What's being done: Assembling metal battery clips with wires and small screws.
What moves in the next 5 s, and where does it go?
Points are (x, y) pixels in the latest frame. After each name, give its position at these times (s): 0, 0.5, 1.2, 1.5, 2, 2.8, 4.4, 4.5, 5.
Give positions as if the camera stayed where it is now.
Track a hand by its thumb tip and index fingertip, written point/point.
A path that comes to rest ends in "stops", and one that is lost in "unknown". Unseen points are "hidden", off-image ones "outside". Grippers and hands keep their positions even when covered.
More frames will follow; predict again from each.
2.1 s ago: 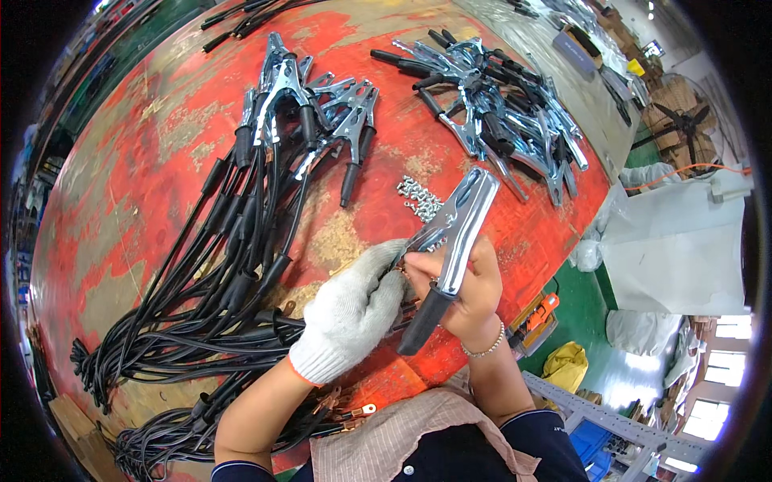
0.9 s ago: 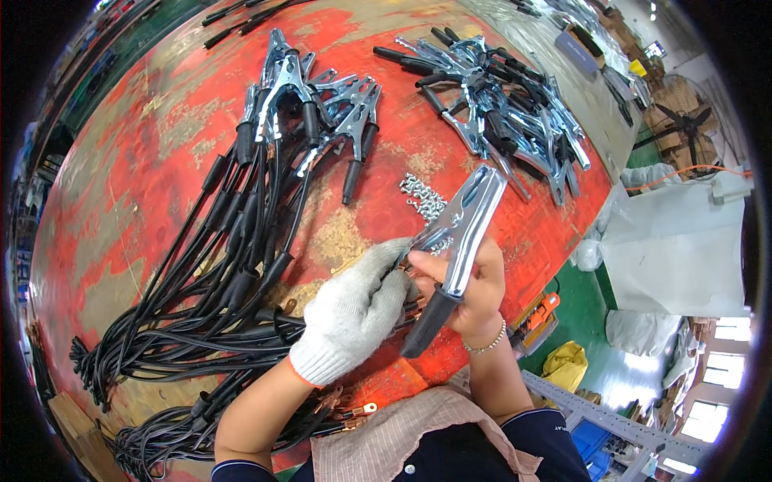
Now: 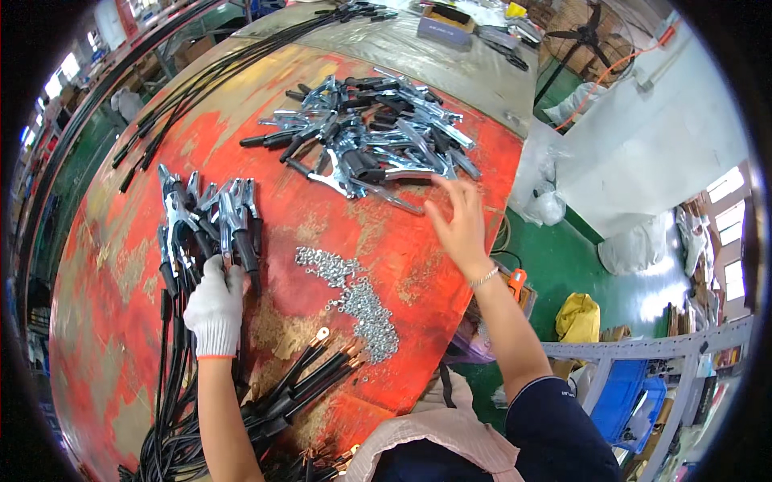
metal battery clamp with black grip: (232, 223) (231, 239) stops
metal battery clamp with black grip: hidden (447, 172) (442, 307) (390, 320) (380, 342) (378, 339) (298, 306) (254, 296) (310, 300)
black cable with copper lug: (275, 392) (306, 346) (283, 337) (241, 417) (243, 412) (245, 409) (235, 421) (229, 427) (235, 418)
left hand: (233, 271)/(216, 264) (301, 358)/(294, 347) (288, 343)/(297, 349) (312, 363)/(314, 355) (328, 361)/(320, 368) (319, 364)/(325, 352) (285, 347)/(284, 322) (263, 336)/(275, 320) (284, 346)/(288, 325)
right hand: (431, 206)/(437, 179) (459, 183)/(466, 166) (463, 302)/(446, 272) (411, 310)/(403, 291) (396, 347)/(388, 314) (394, 317)/(368, 302) (374, 372)/(369, 360) (378, 383)/(377, 375) (373, 374)/(369, 368)

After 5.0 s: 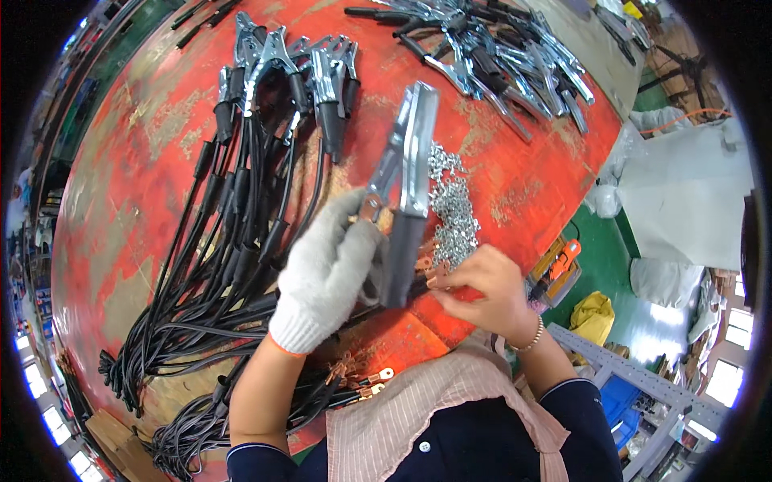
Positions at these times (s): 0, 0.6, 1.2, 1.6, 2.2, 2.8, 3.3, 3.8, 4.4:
metal battery clamp with black grip: (410, 178) (428, 181) (424, 185) (429, 183) (428, 184) (427, 180) (396, 173) (299, 86) (287, 87)
metal battery clamp with black grip: hidden hidden hidden hidden hidden hidden hidden (525, 96) (534, 186)
black cable with copper lug: (259, 311) (266, 300) (263, 303) (265, 304) (264, 304) (264, 302) (240, 294) (268, 226) (287, 201)
left hand: (361, 227)/(367, 202) (376, 236)/(376, 204) (371, 237)/(370, 204) (374, 239)/(375, 206) (375, 238)/(376, 205) (371, 233)/(373, 202) (338, 223)/(340, 183) (267, 141)/(244, 134) (367, 225)/(368, 246)
right hand: (442, 290)/(444, 282) (393, 222)/(393, 203) (383, 227)/(392, 201) (383, 226)/(391, 201) (385, 226)/(390, 203) (398, 238)/(391, 212) (424, 209)/(426, 185) (524, 106)/(527, 95) (555, 220)/(541, 177)

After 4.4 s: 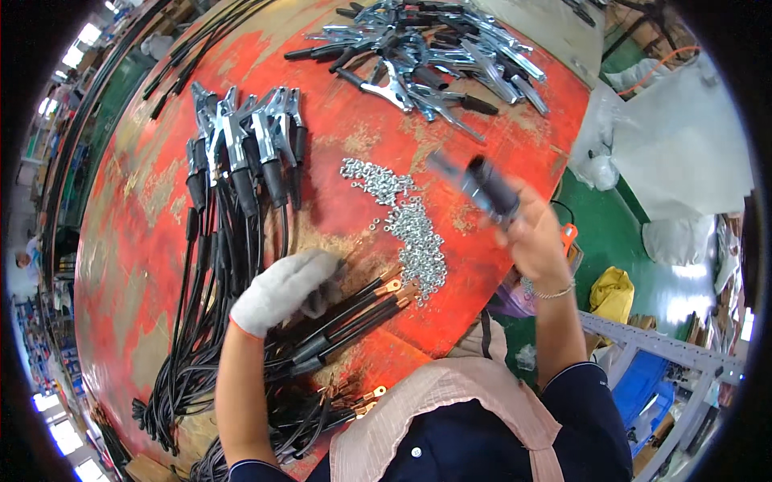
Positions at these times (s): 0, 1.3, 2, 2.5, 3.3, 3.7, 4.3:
metal battery clamp with black grip: (485, 190) (444, 273) (453, 273) (377, 223) (431, 254) (437, 259) (301, 210)
black cable with copper lug: (328, 268) (271, 341) (267, 345) (267, 352) (283, 343) (285, 342) (261, 352)
left hand: (331, 261)/(340, 278) (381, 285)/(368, 289) (388, 295)/(393, 274) (341, 256)/(357, 252) (367, 286)/(375, 278) (374, 290)/(382, 280) (312, 254)/(330, 242)
right hand: (509, 221)/(495, 178) (458, 301)/(451, 241) (481, 295)/(454, 239) (398, 226)/(403, 222) (390, 254)/(393, 244) (399, 259)/(391, 259) (383, 233)/(384, 227)

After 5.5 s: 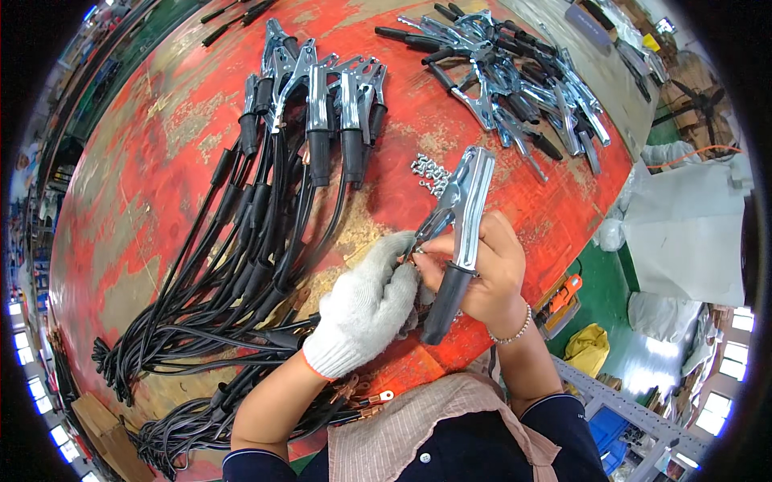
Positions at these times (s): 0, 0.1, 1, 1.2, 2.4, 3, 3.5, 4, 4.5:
metal battery clamp with black grip: (464, 223) (464, 224) (466, 228) (467, 231) (256, 103) stops
metal battery clamp with black grip: hidden hidden hidden hidden (579, 230) (529, 243) (510, 261) (504, 282) (503, 287)
black cable with copper lug: (285, 340) (285, 339) (285, 340) (284, 340) (295, 223) stops
black cable with copper lug: hidden hidden hidden hidden (303, 325) (277, 333) (278, 340) (285, 340) (288, 335)
left hand: (409, 270)/(411, 238) (409, 270)/(411, 238) (410, 274)/(414, 241) (408, 278)/(412, 245) (408, 287)/(401, 277) (377, 267)/(377, 249) (400, 298)/(388, 286) (423, 294)/(392, 303) (424, 292)/(389, 301)
right hand: (427, 259)/(431, 244) (420, 263)/(428, 247) (429, 283)/(427, 256) (430, 285)/(428, 258) (612, 213)/(589, 181) (559, 241)/(538, 213) (539, 265)/(520, 224) (517, 292)/(501, 246) (519, 305)/(505, 249)

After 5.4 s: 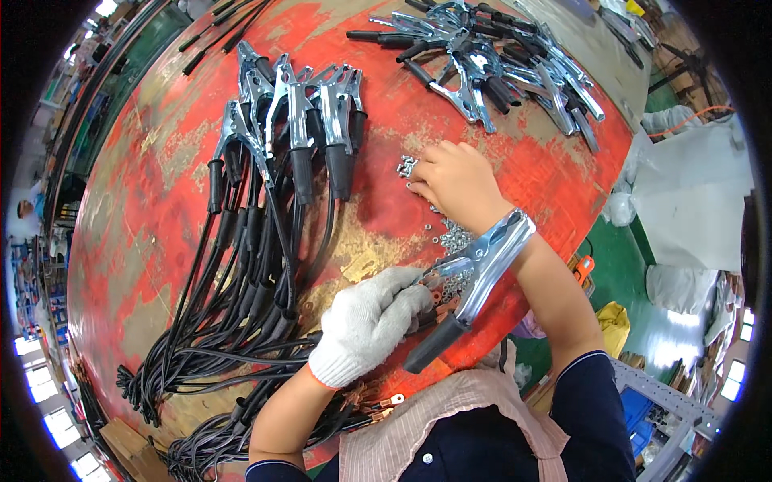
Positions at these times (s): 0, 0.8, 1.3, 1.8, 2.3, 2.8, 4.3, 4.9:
metal battery clamp with black grip: (482, 265) (500, 296) (354, 203) (437, 229) (445, 235) (446, 235) (447, 241) (256, 140)
black cable with copper lug: (302, 345) (307, 345) (280, 354) (292, 356) (293, 357) (294, 355) (292, 356) (277, 276)
left hand: (419, 297)/(424, 285) (420, 308)/(425, 276) (358, 255)/(368, 232) (397, 283)/(397, 251) (399, 284)/(399, 250) (400, 287)/(403, 255) (399, 291)/(396, 255) (249, 204)/(228, 181)
right hand: (414, 187)/(419, 179) (459, 286)/(444, 291) (442, 246)/(446, 240) (433, 278)/(441, 265) (419, 272)/(417, 259) (420, 272)/(415, 258) (436, 301)/(423, 278) (472, 118)/(469, 102)

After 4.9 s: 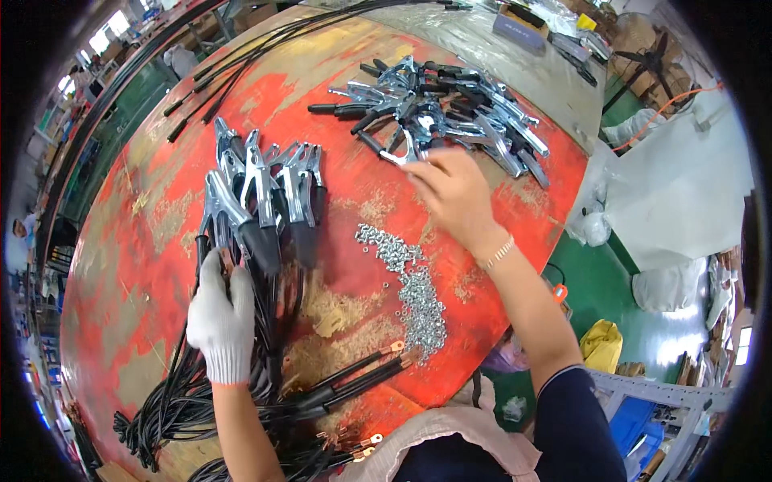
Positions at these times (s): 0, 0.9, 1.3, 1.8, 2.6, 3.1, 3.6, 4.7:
metal battery clamp with black grip: (407, 154) (464, 276) (469, 276) (443, 324) (440, 336) (438, 324) stops
black cable with copper lug: (259, 331) (273, 312) stops
black cable with copper lug: (326, 383) (353, 340) (275, 386) (273, 402) stops
left hand: (232, 271)/(214, 250) (354, 343)/(353, 342) (359, 333)/(362, 335) (377, 350)/(370, 356) (377, 354)/(372, 353) (379, 349)/(385, 335) stops
right hand: (416, 181)/(412, 167) (501, 268)/(475, 244) (511, 282)/(480, 258) (456, 332)/(451, 285) (449, 349)/(451, 297) (384, 255)/(393, 247) (377, 247)/(385, 239) (395, 326)/(390, 318)

